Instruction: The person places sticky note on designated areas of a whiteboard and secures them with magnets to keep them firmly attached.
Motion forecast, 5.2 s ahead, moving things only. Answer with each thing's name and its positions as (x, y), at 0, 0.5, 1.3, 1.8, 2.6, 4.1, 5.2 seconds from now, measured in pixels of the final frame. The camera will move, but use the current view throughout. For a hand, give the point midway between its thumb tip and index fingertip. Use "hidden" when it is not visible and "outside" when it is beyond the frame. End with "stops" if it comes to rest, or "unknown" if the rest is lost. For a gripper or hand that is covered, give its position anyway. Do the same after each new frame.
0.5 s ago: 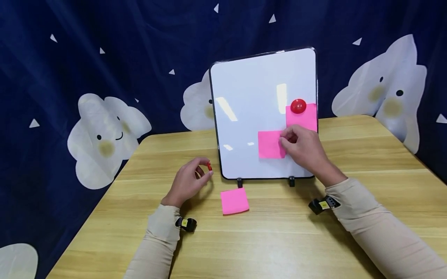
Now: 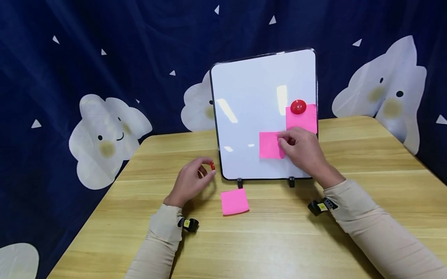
round red magnet: (212, 166) (216, 161) (226, 151) (238, 147) (250, 142) (267, 134) (271, 134)
left hand: (212, 167) (217, 163) (227, 153) (239, 148) (252, 143) (269, 134) (271, 134)

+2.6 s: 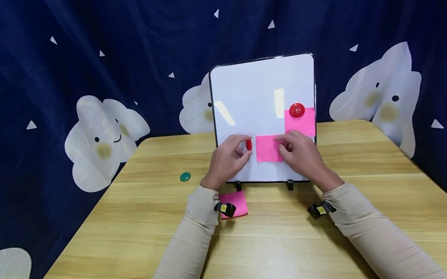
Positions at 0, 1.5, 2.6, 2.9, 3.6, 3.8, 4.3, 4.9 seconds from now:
round red magnet: (249, 145) (266, 137) stops
left hand: (250, 145) (268, 136) (270, 137) (269, 138) (270, 138) (270, 138) (264, 139) (250, 148)
right hand: (277, 144) (277, 145) (277, 145) (278, 146) (279, 145) (279, 145) (278, 145) (272, 153)

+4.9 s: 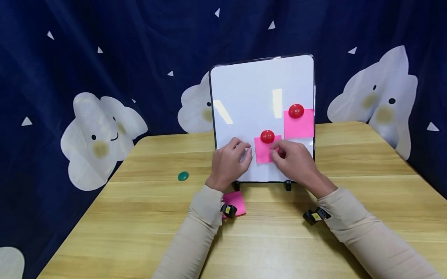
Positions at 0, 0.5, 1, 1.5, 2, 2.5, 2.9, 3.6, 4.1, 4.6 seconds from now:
left hand: (249, 148) (241, 156) (229, 161) (211, 163) (200, 163) (189, 164) (181, 168) (184, 175) stops
right hand: (271, 153) (252, 175) (243, 193) (241, 195) (235, 197) (235, 204) (236, 206) (232, 211) (234, 213) (236, 214)

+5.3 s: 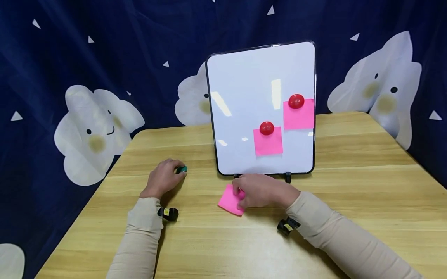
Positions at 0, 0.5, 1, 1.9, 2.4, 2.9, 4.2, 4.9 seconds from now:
pink sticky note: (233, 200) (232, 201) (232, 199) (233, 195) (233, 194) (232, 191) (231, 177) (233, 172)
round green magnet: (182, 170) (182, 170) (183, 169) (181, 163) (183, 162) (183, 163) (185, 157) (189, 159)
left hand: (183, 171) (183, 171) (184, 171) (183, 162) (184, 161) (184, 162) (186, 159) (190, 160)
right hand: (237, 203) (237, 203) (238, 197) (234, 188) (232, 187) (232, 183) (233, 172) (235, 168)

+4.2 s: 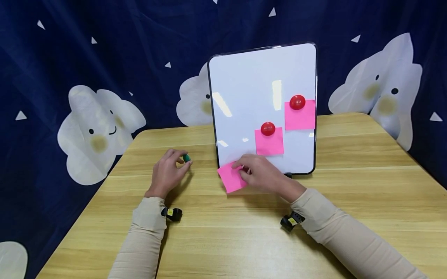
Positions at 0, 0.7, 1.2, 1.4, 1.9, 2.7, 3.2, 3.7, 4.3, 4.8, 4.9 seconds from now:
pink sticky note: (233, 177) (234, 172) (235, 164) (237, 159) (234, 147) (232, 130) (229, 127) stops
round green magnet: (186, 157) (190, 159) (191, 158) (191, 157) (192, 158) (194, 158) (194, 158) (197, 158) (195, 152) (201, 145) (203, 143)
left hand: (188, 159) (192, 160) (192, 159) (193, 159) (194, 159) (195, 160) (197, 159) (200, 159) (198, 153) (203, 146) (204, 144)
right hand: (234, 172) (236, 168) (237, 161) (239, 156) (235, 144) (234, 128) (231, 127) stops

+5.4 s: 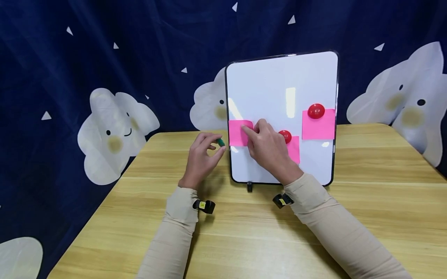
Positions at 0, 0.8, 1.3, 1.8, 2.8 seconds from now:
round green magnet: (221, 143) (224, 131) (233, 126) (236, 124) (239, 119)
left hand: (222, 142) (226, 130) (234, 124) (238, 122) (241, 117)

